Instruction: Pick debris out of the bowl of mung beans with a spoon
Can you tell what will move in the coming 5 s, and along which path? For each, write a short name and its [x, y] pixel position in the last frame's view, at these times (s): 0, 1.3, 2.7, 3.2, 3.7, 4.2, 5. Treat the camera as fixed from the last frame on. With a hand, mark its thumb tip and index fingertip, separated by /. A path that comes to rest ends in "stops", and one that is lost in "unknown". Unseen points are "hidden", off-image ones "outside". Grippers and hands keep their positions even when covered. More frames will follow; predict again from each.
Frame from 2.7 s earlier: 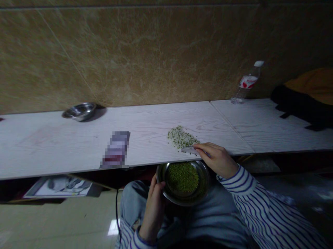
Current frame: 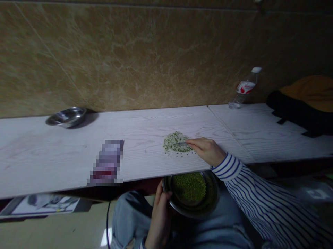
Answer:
steel bowl of mung beans: [190, 193] [185, 192] [172, 195] [173, 191] stops
clear plastic spoon: [184, 144] [174, 140] [161, 149] [169, 157] [168, 159] [178, 162] [173, 165]
left hand: [170, 189]/[166, 175] [165, 190]/[161, 175] [153, 200]/[149, 184] [155, 195]/[151, 180] stops
right hand: [191, 145]/[184, 143] [181, 139]/[173, 140] [170, 149]/[162, 149] [178, 156]/[171, 158] [177, 162]/[168, 161] [190, 166]/[179, 163] [184, 170]/[174, 167]

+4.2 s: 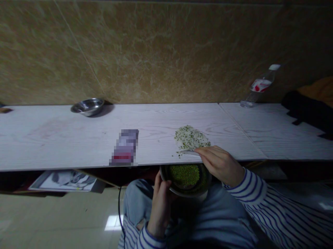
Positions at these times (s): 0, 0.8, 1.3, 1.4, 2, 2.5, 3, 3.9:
steel bowl of mung beans: [185, 178] [184, 177] [178, 177] [176, 178] [185, 180] [186, 178] [187, 177] [189, 178]
clear plastic spoon: [191, 150] [187, 153] [179, 155] [177, 156] [187, 148] [193, 135] [188, 143] [198, 152]
left hand: [169, 179]/[165, 167] [167, 178]/[164, 167] [162, 179]/[158, 167] [161, 181]/[158, 168] [169, 181]/[164, 168] [170, 178]/[165, 166] [171, 177]/[166, 166] [174, 178]/[169, 166]
right hand: [203, 155]/[192, 151] [197, 158]/[188, 155] [189, 159]/[179, 156] [188, 161]/[178, 157] [195, 149]/[187, 146] [200, 136]/[193, 133] [198, 147]/[188, 145] [209, 157]/[199, 153]

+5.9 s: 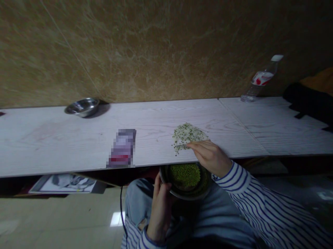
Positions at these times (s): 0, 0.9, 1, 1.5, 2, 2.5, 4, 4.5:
clear plastic spoon: [185, 146] [197, 153] [199, 154] [200, 155] [197, 156] [194, 156] [192, 150] [186, 151]
right hand: [196, 149]/[185, 146] [210, 158]/[198, 154] [211, 159]/[199, 155] [213, 161]/[201, 157] [209, 162]/[197, 158] [205, 161]/[193, 157] [203, 154]/[193, 150] [196, 155]/[186, 151]

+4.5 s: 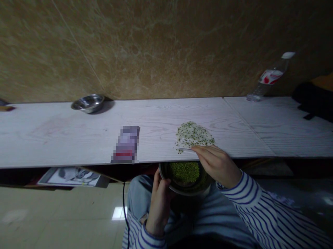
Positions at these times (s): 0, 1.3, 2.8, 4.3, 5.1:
clear plastic spoon: [190, 149] [183, 136] [191, 153] [192, 145] [196, 150]
right hand: [200, 154]/[190, 149] [191, 139]/[182, 137] [203, 156]/[192, 153] [203, 148]/[192, 144] [208, 154]/[196, 150]

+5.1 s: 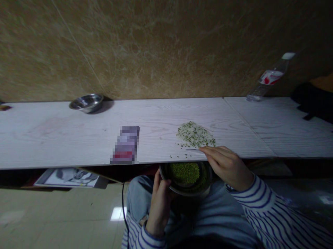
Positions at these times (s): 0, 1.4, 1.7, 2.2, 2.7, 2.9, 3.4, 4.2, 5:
steel bowl of mung beans: [186, 176] [185, 176] [185, 176] [185, 176] [184, 176] [183, 176] [177, 181] [184, 187] [189, 188]
clear plastic spoon: [197, 150] [190, 145] [189, 145] [190, 149] [190, 147] [188, 146] [180, 151] [193, 152] [205, 162]
left hand: [170, 178]/[165, 164] [168, 178]/[164, 164] [169, 178]/[165, 164] [168, 178]/[164, 165] [168, 178]/[163, 165] [167, 178]/[162, 165] [159, 185]/[154, 169] [164, 184]/[163, 168] [172, 193]/[170, 178]
right hand: [209, 155]/[197, 151] [200, 148]/[190, 145] [200, 149]/[190, 146] [201, 153]/[191, 149] [200, 149]/[190, 145] [198, 148]/[188, 144] [191, 152]/[181, 150] [204, 154]/[193, 151] [217, 166]/[207, 160]

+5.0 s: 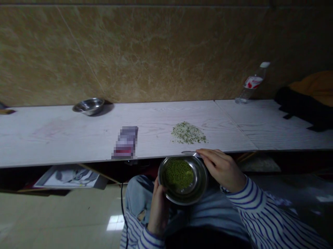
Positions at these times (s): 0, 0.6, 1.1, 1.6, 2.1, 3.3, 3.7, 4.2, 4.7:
steel bowl of mung beans: [183, 179] [193, 177] [196, 173] [198, 174] [200, 175] [204, 167] [203, 166] [207, 166] [207, 166]
clear plastic spoon: [194, 153] [226, 141] [222, 129] [213, 124] [207, 126] [215, 130] [212, 135] [212, 139] [217, 142]
left hand: [167, 184]/[165, 172] [178, 178]/[173, 165] [182, 173]/[176, 162] unknown
right hand: [204, 156]/[195, 152] [234, 146]/[228, 138] [227, 132]/[222, 127] [216, 125]/[211, 122] [213, 128]/[209, 126] [219, 132]/[213, 128] [218, 137]/[213, 133] [217, 142]/[212, 138] [222, 146]/[217, 142]

